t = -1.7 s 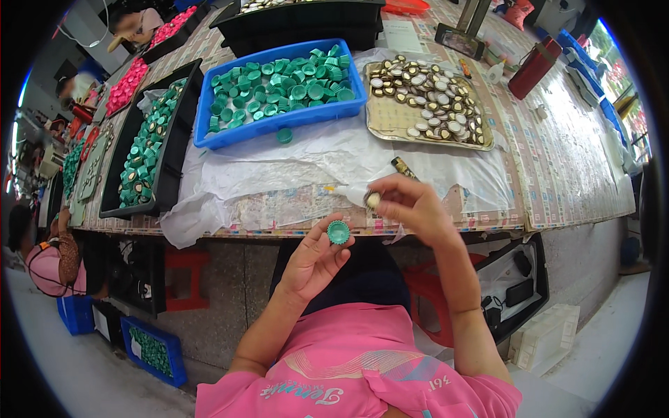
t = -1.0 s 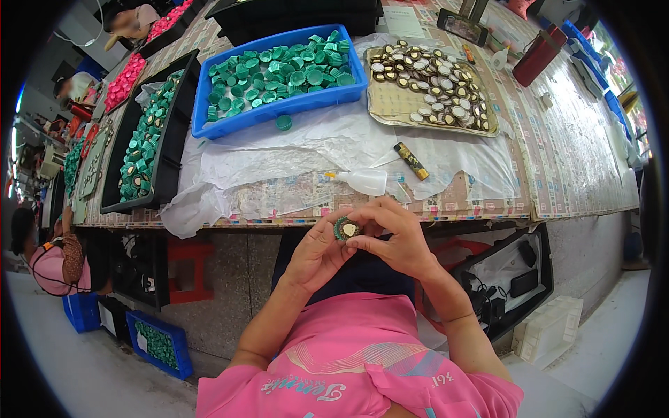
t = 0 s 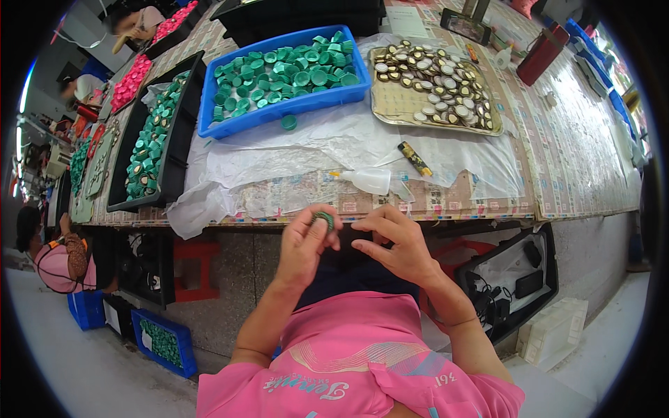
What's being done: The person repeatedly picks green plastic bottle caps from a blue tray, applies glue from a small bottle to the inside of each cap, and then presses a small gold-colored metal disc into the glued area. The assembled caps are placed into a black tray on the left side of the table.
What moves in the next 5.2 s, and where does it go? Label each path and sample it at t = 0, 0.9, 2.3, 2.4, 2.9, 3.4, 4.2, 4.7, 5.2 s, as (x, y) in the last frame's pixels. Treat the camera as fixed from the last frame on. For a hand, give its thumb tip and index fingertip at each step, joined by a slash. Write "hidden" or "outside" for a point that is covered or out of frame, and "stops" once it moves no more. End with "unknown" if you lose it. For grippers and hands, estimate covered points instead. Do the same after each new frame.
green plastic bottle cap: (324, 220) (207, 176) (199, 171) (200, 171) (223, 180) (225, 181) hidden hidden hidden
gold metal disc: (298, 208) (208, 175) (196, 171) (196, 171) (219, 179) (226, 180) hidden hidden hidden
green plastic bottle cap: (289, 122) (289, 122) (289, 122) (289, 122) (289, 122) (289, 122) (289, 122) (290, 127) (286, 168)
left hand: (321, 219)/(330, 208) (197, 177)/(205, 159) (199, 172)/(201, 157) (201, 171)/(202, 157) (220, 179)/(224, 166) (217, 178)/(227, 162) (164, 134)/(158, 125) (294, 130)/(287, 131) (292, 174)/(289, 159)

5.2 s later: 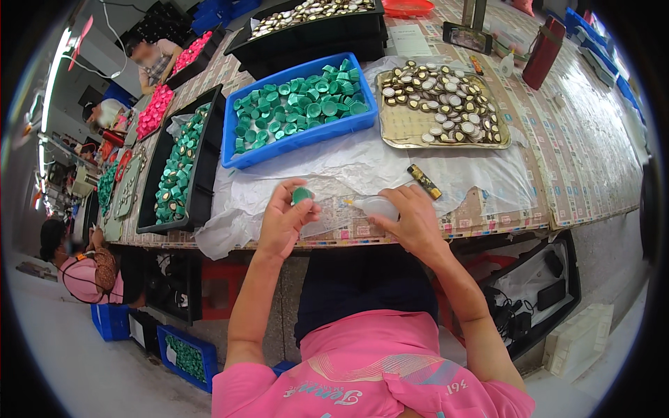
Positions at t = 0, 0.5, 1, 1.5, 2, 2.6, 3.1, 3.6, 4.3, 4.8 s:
green plastic bottle cap: (302, 196) (337, 230) (350, 241) (351, 240) (339, 234) (343, 241) (346, 242) (353, 243) (352, 241) (357, 249)
small white glue bottle with yellow tip: (378, 207) (399, 239) (399, 244) (402, 249) (403, 229) (389, 203) stops
left hand: (309, 201)/(305, 187) (320, 227)/(338, 211) (331, 234)/(356, 227) (340, 241)/(350, 226) (342, 248)/(333, 226) (338, 254)/(337, 228) (338, 254)/(342, 227) (346, 252)/(351, 229) (335, 240)/(357, 225) (347, 248)/(365, 232)
right hand: (379, 214)/(386, 194) (389, 250)/(402, 229) (386, 256)/(399, 232) (389, 257)/(404, 235) (392, 237)/(409, 221) (404, 179)/(406, 169) (426, 115)/(425, 109) (429, 129)/(425, 116) (371, 256)/(363, 234) (372, 261)/(366, 246)

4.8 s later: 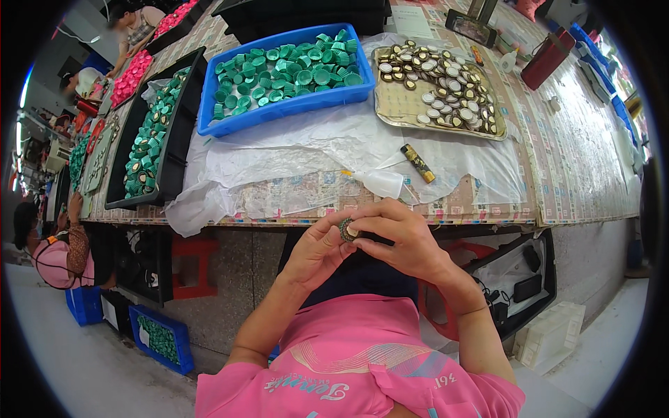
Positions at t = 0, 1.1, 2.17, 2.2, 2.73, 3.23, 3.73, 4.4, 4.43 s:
handful of green bottle caps: hidden hidden hidden hidden (272, 66) (254, 71) (255, 69) (249, 88) (253, 92)
left hand: (334, 228)/(352, 211) (123, 147)/(120, 140) (289, 93)/(288, 71) (288, 94)/(287, 71) (283, 70)/(281, 56) (245, 53)/(266, 59) (262, 51)/(263, 56) (242, 65)/(254, 69) (247, 69)/(259, 73)
right hand: (361, 244)/(356, 228) (364, 250)/(363, 240) (359, 260)/(358, 253) (358, 260)/(357, 253) (356, 264)/(355, 256) (353, 266)/(352, 259) (352, 269)/(350, 261) (357, 265)/(355, 258) (357, 263)/(355, 256)

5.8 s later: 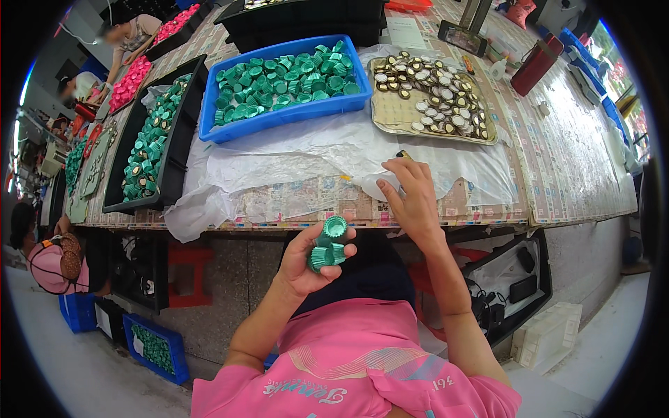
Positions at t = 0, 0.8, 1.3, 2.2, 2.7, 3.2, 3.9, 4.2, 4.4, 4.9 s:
small white glue bottle with yellow tip: (374, 186) (395, 230) (393, 231) (382, 202) (377, 182) stops
handful of green bottle caps: (327, 249) (330, 248) (334, 250) (317, 234) (326, 243) (326, 242) (326, 245) (328, 247) (330, 248) (336, 254)
green plastic bottle cap: (334, 227) (338, 226) (344, 228) (327, 217) (330, 222) (332, 220) (337, 227) (345, 233) (350, 233) (351, 239)
left hand: (321, 224)/(348, 216) (319, 225)/(342, 224) (326, 227)/(346, 227) (322, 231)/(320, 205) (317, 228)/(331, 211) (318, 226)/(333, 210) (325, 234)/(336, 216) (339, 239)/(344, 220) (343, 240)/(347, 221) (340, 241)/(352, 224)
right hand: (381, 185)/(387, 167) (376, 240)/(395, 216) (375, 241)/(395, 219) (376, 209)/(389, 193) (397, 153)/(400, 143) (401, 99)/(406, 95) (351, 244)/(351, 221) (356, 248)/(358, 227) (359, 249)/(362, 228) (358, 257)/(360, 233)

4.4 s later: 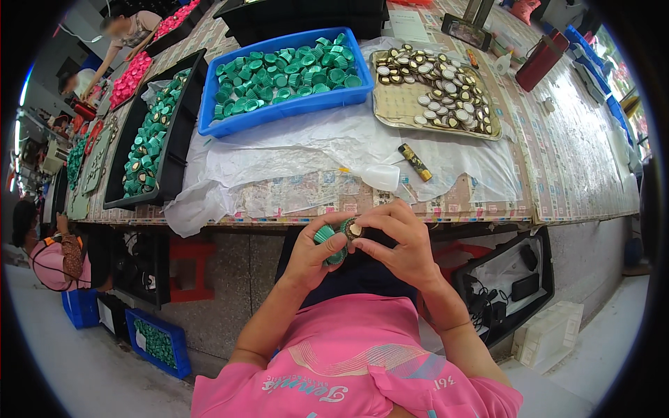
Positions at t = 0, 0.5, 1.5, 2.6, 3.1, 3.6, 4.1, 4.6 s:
handful of green bottle caps: (330, 243) (336, 250) (342, 244) (340, 245) (337, 250) (327, 243) (308, 238) (137, 176)
left hand: (344, 236)/(348, 216) (340, 237)/(353, 220) (362, 234)/(365, 232) (359, 236)/(362, 235) (354, 237)/(361, 235) (355, 247)/(353, 233) (331, 235)/(328, 220) (126, 159)/(130, 160)
right hand: (360, 245)/(363, 223) (359, 253)/(360, 228) (365, 246)/(359, 221) (359, 249)/(358, 229) (362, 250)/(362, 223) (358, 248)/(361, 228) (350, 246)/(353, 225) (355, 251)/(354, 239)

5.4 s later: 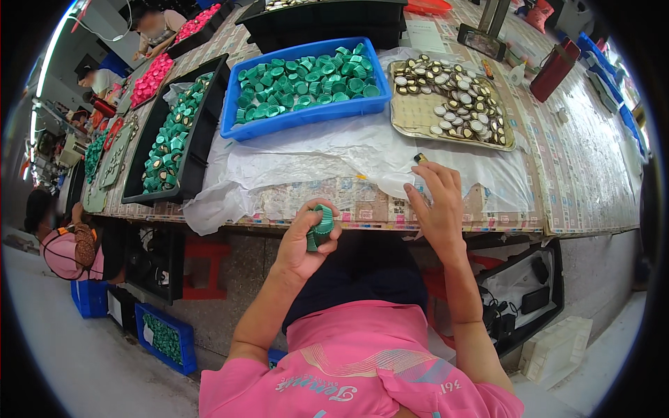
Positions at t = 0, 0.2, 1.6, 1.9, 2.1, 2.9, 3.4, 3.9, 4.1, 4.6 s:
small white glue bottle with yellow tip: (393, 185) (393, 185) (405, 238) (403, 237) (408, 239) (392, 199) (390, 182) stops
handful of green bottle caps: (319, 227) (327, 235) (345, 245) (347, 245) (341, 241) (333, 237) (345, 245) (364, 258) (361, 258) (351, 249)
gold metal disc: hidden hidden hidden hidden hidden hidden hidden hidden (435, 107) (389, 224)
left hand: (317, 212)/(324, 207) (323, 214)/(338, 208) (337, 231)/(353, 224) (341, 233)/(354, 224) (344, 237)/(349, 218) (331, 233)/(341, 212) (334, 223)/(361, 221) (358, 233)/(384, 237) (358, 235)/(381, 237) (347, 236)/(366, 223)
right hand: (413, 188)/(418, 170) (399, 193)/(406, 173) (392, 247)/(409, 225) (393, 245)/(408, 226) (395, 248)/(411, 226) (389, 208)/(403, 189) (398, 186)/(407, 168) (449, 118)/(444, 111) (437, 109)/(436, 108) (397, 218)/(388, 208)

